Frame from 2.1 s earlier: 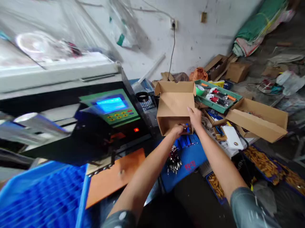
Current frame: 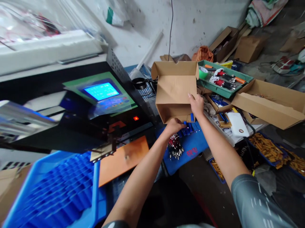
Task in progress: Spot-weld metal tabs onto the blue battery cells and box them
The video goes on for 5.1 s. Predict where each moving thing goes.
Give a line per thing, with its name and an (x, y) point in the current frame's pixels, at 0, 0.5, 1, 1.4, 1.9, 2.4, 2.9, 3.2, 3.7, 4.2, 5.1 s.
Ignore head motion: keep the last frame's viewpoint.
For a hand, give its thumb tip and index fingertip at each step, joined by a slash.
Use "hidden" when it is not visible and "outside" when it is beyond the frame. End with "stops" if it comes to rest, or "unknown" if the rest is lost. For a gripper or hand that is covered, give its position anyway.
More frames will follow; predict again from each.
blue battery cell: (184, 125) (188, 117) stops
blue battery cell: hidden hidden hidden hidden hidden hidden hidden (179, 127) (186, 117) stops
left hand: (186, 126)/(183, 128) (192, 116)/(190, 117) (191, 117)/(188, 119) (185, 117)/(184, 117) (189, 119)/(190, 120) (182, 115)/(183, 115) (180, 129)/(177, 128) (180, 125)/(178, 128) (187, 115)/(186, 114) (183, 111)/(182, 111) (186, 127)/(183, 124)

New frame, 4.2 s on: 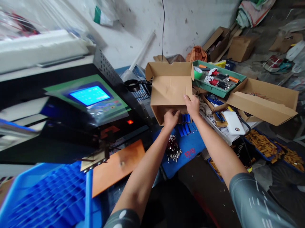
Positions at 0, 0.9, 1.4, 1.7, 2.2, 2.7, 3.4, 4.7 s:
blue battery cell: hidden hidden (184, 127) (184, 116) (181, 118) stops
blue battery cell: hidden hidden hidden hidden (181, 131) (181, 131) (183, 132) (178, 119)
left hand: (179, 112)/(178, 112) (183, 127)/(180, 125) (190, 128)/(188, 125) (187, 115)/(183, 118) (180, 117)/(179, 117) (179, 119)/(180, 118) (189, 131)/(183, 130) (175, 115)/(177, 120)

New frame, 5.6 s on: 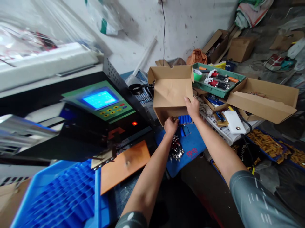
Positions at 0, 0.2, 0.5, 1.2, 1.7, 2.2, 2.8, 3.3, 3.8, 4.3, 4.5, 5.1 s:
blue battery cell: (183, 132) (183, 132) (182, 130) (177, 119) stops
wire lead with metal tabs: hidden hidden hidden hidden hidden hidden hidden hidden hidden hidden (170, 137) (150, 157)
left hand: (178, 119)/(175, 118) (178, 119)/(173, 118) (186, 131)/(181, 131) (178, 118)/(176, 119) (173, 121)/(175, 118) (176, 125)/(178, 122) (174, 130)/(172, 124) (152, 217)/(158, 207) outside outside outside outside/(132, 224)
right hand: (185, 96)/(185, 96) (185, 96)/(185, 96) (185, 96)/(185, 96) (185, 96)/(185, 96) (185, 96)/(185, 96) (185, 96)/(185, 96) (186, 96)/(185, 96) (187, 97)/(190, 94) (172, 139)/(173, 142) unknown

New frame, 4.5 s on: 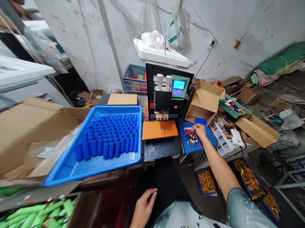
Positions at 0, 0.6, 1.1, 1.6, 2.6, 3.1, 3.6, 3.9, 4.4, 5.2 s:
blue battery cell: hidden hidden hidden hidden (112, 150) (109, 157) (148, 130) (161, 125) stops
wire lead with metal tabs: (193, 127) (189, 129) (173, 143) (170, 144) (162, 149) (163, 151) (175, 138) (175, 128) (165, 122) (164, 122)
left hand: (157, 193)/(158, 190) (170, 164)/(171, 159) (171, 148)/(170, 145) (168, 148)/(169, 146) (121, 148)/(118, 146) (110, 151)/(104, 152) (153, 131)/(151, 129) (163, 127)/(161, 128) (164, 126)/(164, 124) (163, 126)/(163, 123)
right hand: (192, 126)/(193, 128) (192, 125)/(192, 128) (174, 136)/(174, 140) (171, 139)/(171, 143) (163, 146)/(163, 147) (164, 148)/(164, 149) (176, 135)/(175, 137) (175, 125)/(175, 128) (166, 121)/(165, 123) (164, 121)/(163, 123)

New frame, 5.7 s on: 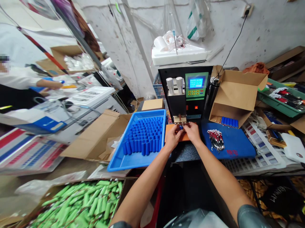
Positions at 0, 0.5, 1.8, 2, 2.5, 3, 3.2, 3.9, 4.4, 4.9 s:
wire lead with metal tabs: (183, 125) (183, 125) (185, 127) (185, 128) (185, 129) (186, 130) (185, 129) (184, 127) stops
left hand: (183, 130)/(183, 126) (183, 130)/(184, 126) (181, 136)/(181, 136) (180, 135)/(181, 135) (178, 136)/(182, 133) (183, 135)/(184, 130) (184, 132)/(183, 131) stops
right hand: (183, 124)/(183, 126) (183, 125)/(182, 126) (184, 128)/(187, 132) (184, 129)/(186, 133) (185, 131)/(186, 133) (187, 127)/(190, 132) (187, 126)/(189, 131) (186, 124)/(186, 128) (185, 124)/(188, 128) (184, 125)/(184, 129)

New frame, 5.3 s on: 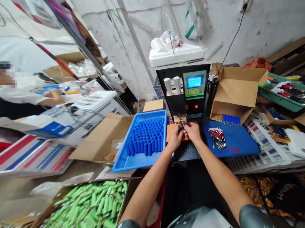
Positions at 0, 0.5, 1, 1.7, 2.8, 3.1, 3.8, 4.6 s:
blue battery cell: (182, 127) (182, 127) (182, 127) (207, 126) (222, 118) (222, 118) (220, 117) (222, 118)
wire lead with metal tabs: (183, 125) (184, 125) (183, 126) (209, 125) hidden hidden hidden hidden
left hand: (184, 130)/(185, 128) (184, 130)/(184, 130) (184, 130)/(185, 129) (210, 128)/(209, 125) (221, 122)/(222, 119) (217, 123)/(218, 122) (218, 121)/(217, 121) (220, 121)/(223, 120)
right hand: (183, 124)/(184, 128) (182, 124)/(184, 128) (183, 124)/(184, 127) (240, 128)/(236, 132) (239, 130)/(236, 135) stops

